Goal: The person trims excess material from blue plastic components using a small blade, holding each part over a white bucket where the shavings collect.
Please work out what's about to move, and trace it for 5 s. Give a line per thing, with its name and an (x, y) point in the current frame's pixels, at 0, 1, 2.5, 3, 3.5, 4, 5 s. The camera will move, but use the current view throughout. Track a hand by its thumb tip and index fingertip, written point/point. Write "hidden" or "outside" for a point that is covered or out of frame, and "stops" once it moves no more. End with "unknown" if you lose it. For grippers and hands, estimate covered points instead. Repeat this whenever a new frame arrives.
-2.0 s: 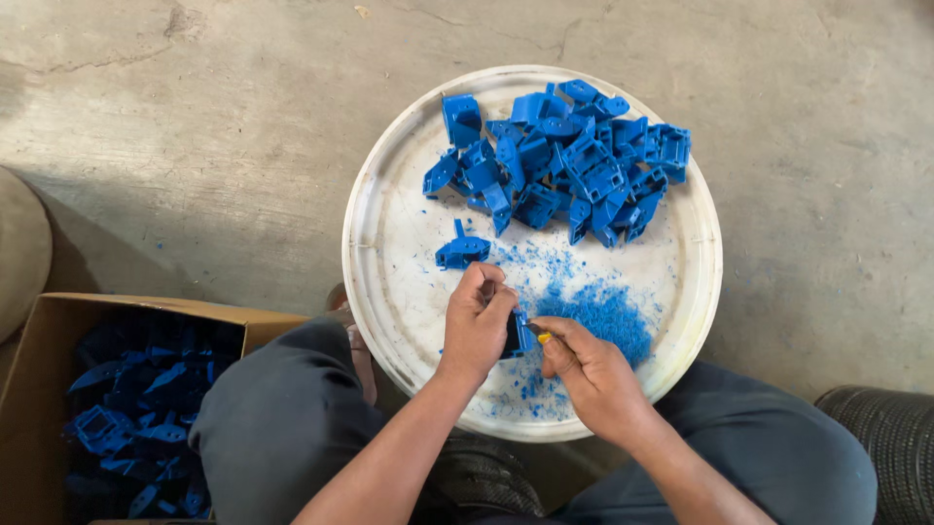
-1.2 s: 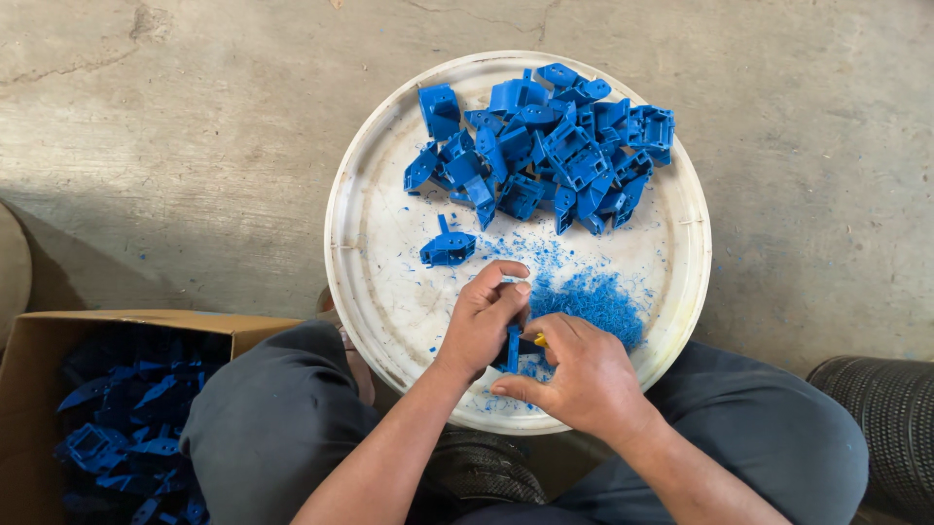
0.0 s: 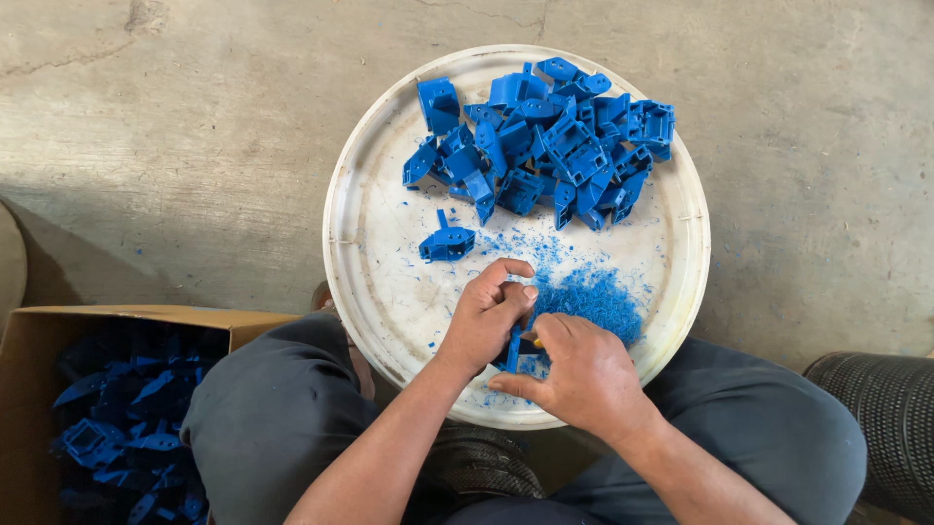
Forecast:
blue plastic component: (511, 347) (513, 342) (514, 338) (513, 337) (512, 327) (520, 331) (531, 318)
small yellow-handled blade: (546, 343) (544, 344) (547, 349) (544, 352) (546, 348) (576, 315) (557, 326)
left hand: (533, 291)/(536, 280) (531, 289)/(533, 278) (529, 284)/(530, 273) (529, 283)/(529, 274) (516, 274)/(513, 266) (516, 276)/(527, 301) (525, 269)/(522, 307)
right hand: (495, 389)/(536, 343) (494, 376)/(542, 349) (494, 373)/(551, 360) (494, 374)/(548, 363) (502, 362)/(547, 355) (525, 349)/(560, 314) (502, 362)/(555, 330)

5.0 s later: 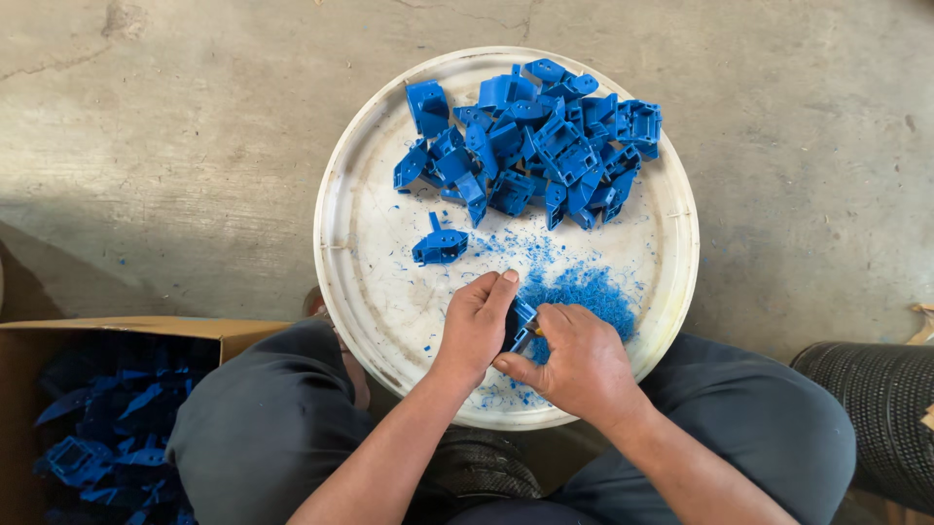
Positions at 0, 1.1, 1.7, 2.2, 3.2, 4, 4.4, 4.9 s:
blue plastic component: (518, 324) (500, 316) (514, 297) (503, 312) (503, 319) (507, 321) (508, 319) (501, 316)
small yellow-handled blade: (544, 331) (548, 331) (549, 328) (544, 343) (543, 332) (547, 335) (571, 330) (563, 312)
left hand: (511, 275)/(509, 313) (504, 280)/(502, 299) (516, 296)/(515, 292) (515, 286)/(505, 285) (502, 274)/(501, 280) (504, 277)/(503, 283) (503, 276)/(502, 286) (490, 262)/(504, 275)
right hand: (491, 368)/(542, 334) (506, 346)/(539, 341) (510, 335)/(543, 332) (511, 349)/(543, 357) (520, 341)/(520, 328) (520, 342)/(520, 331) (518, 342)/(522, 320) (559, 315)/(551, 294)

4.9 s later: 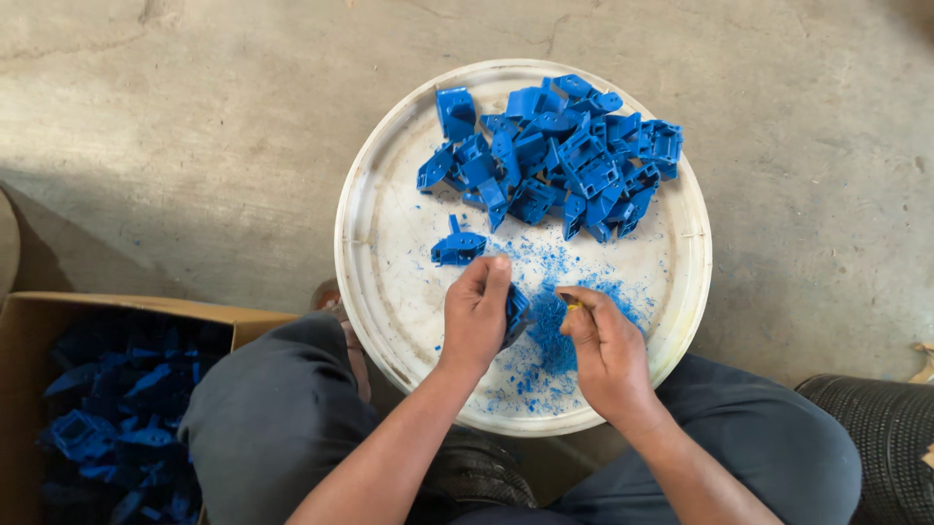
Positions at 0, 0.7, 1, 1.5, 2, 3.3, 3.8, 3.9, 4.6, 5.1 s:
blue plastic component: (514, 312) (522, 318) (524, 319) (520, 326) (522, 322) hidden hidden hidden (528, 303) (532, 299)
small yellow-handled blade: (576, 311) (566, 324) (562, 325) (555, 332) (551, 342) hidden hidden hidden (581, 327) (570, 324)
left hand: (506, 257)/(518, 271) (531, 279)/(525, 301) (533, 281)/(527, 302) (533, 282)/(528, 303) (532, 277)/(527, 300) (536, 266)/(534, 256) (567, 270)/(557, 264) (568, 273)/(559, 268) (528, 276)/(518, 276) (527, 282)/(516, 283)
right hand: (573, 313)/(565, 292) (516, 362)/(551, 319) (513, 363)/(551, 326) (503, 373)/(550, 334) (505, 365)/(548, 345) unknown

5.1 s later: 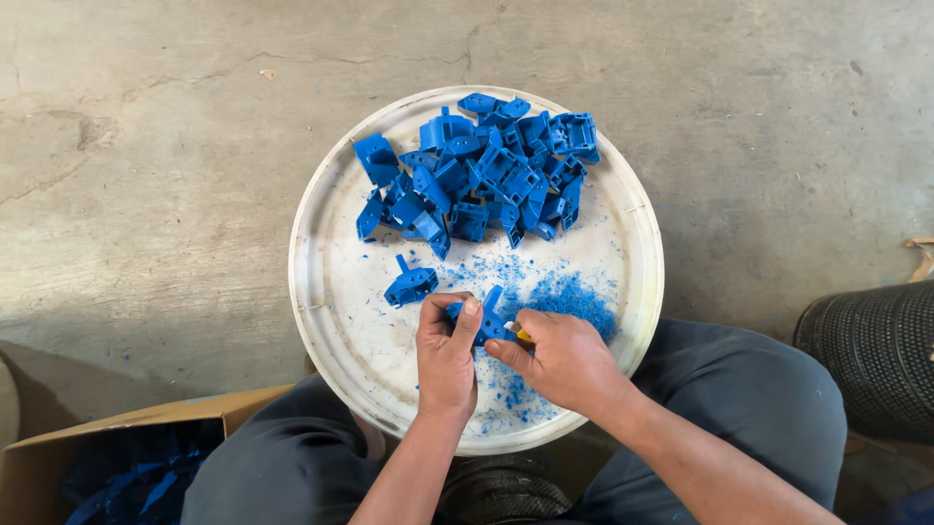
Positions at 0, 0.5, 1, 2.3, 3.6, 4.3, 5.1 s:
blue plastic component: (483, 321) (483, 329) (493, 350) (488, 336) (484, 325) (485, 335) (485, 334)
small yellow-handled blade: (527, 335) (525, 351) (518, 325) (539, 343) (546, 355) (526, 345) (525, 362)
left hand: (473, 306)/(465, 308) (466, 296)/(473, 305) (480, 300)/(494, 320) (472, 293)/(482, 310) (467, 299)/(479, 306) (463, 300)/(478, 312) (462, 301)/(474, 312)
right hand: (487, 350)/(527, 345) (500, 356)/(527, 355) (510, 325)/(526, 324) (485, 372)/(507, 338) (518, 342)/(522, 356) (486, 377)/(522, 350) (487, 379)/(530, 372)

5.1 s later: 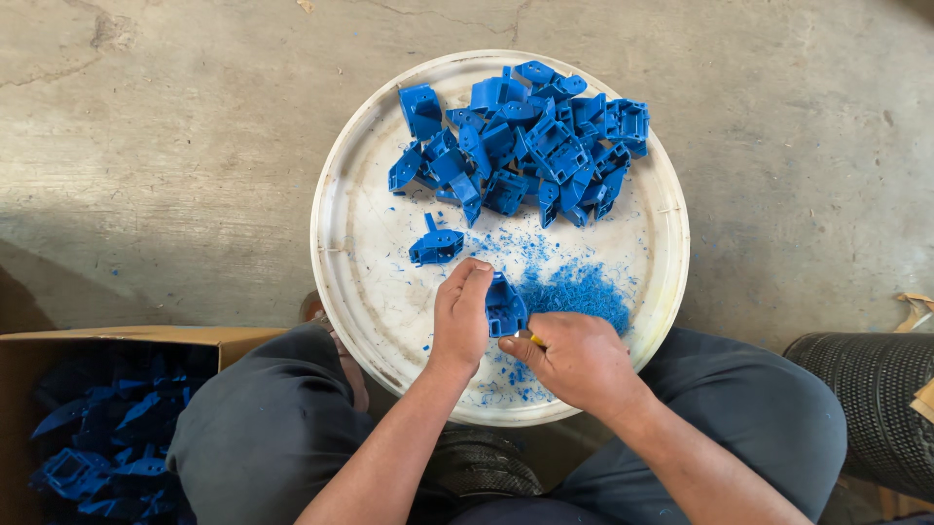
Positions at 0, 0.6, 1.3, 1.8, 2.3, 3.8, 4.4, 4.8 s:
blue plastic component: (504, 306) (508, 295) (512, 314) (511, 324) (511, 334) (510, 315) (514, 326) (515, 328)
small yellow-handled blade: (541, 340) (546, 315) (562, 308) (562, 317) (550, 321) stops
left hand: (485, 270)/(496, 283) (484, 268)/(493, 259) (494, 274)/(505, 275) (506, 274)/(504, 279) (513, 287)/(506, 291) (492, 277)/(502, 275) (500, 278)/(510, 304) (502, 278)/(512, 307)
right hand: (501, 351)/(543, 351) (516, 322)/(522, 323) (536, 312)/(542, 318) (531, 338)/(530, 316) (510, 389)/(539, 323) (521, 330)/(536, 326) (509, 349)/(545, 321) (509, 347)/(545, 320)

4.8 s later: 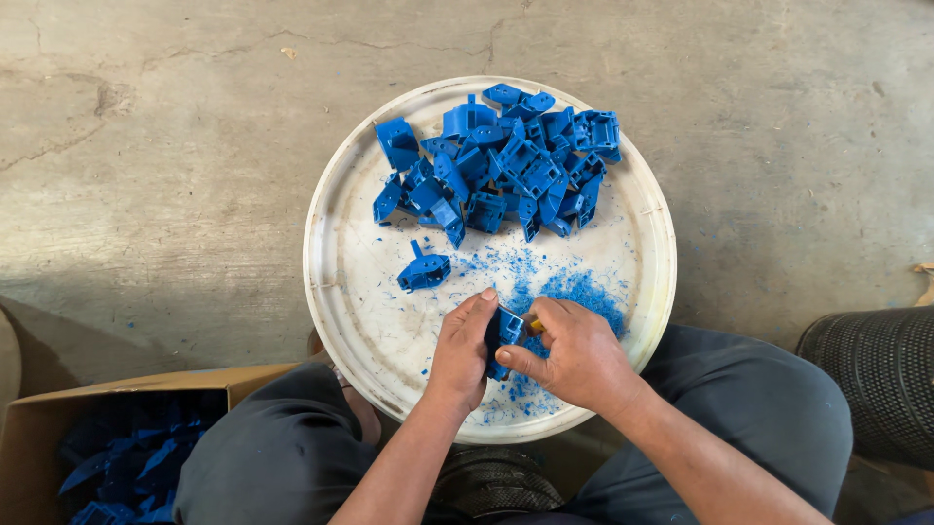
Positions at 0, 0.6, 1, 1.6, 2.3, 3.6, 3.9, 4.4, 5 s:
blue plastic component: (504, 340) (504, 342) (504, 342) (505, 341) (497, 325) (490, 323) (496, 312) (499, 314) (494, 322)
left hand: (487, 292)/(499, 320) (490, 295)/(503, 319) (489, 294)/(501, 318) (492, 294)/(501, 323) (469, 291)/(483, 321) (464, 288)/(484, 307) (494, 311)/(487, 308) (500, 321)/(489, 309) (484, 292)/(493, 307)

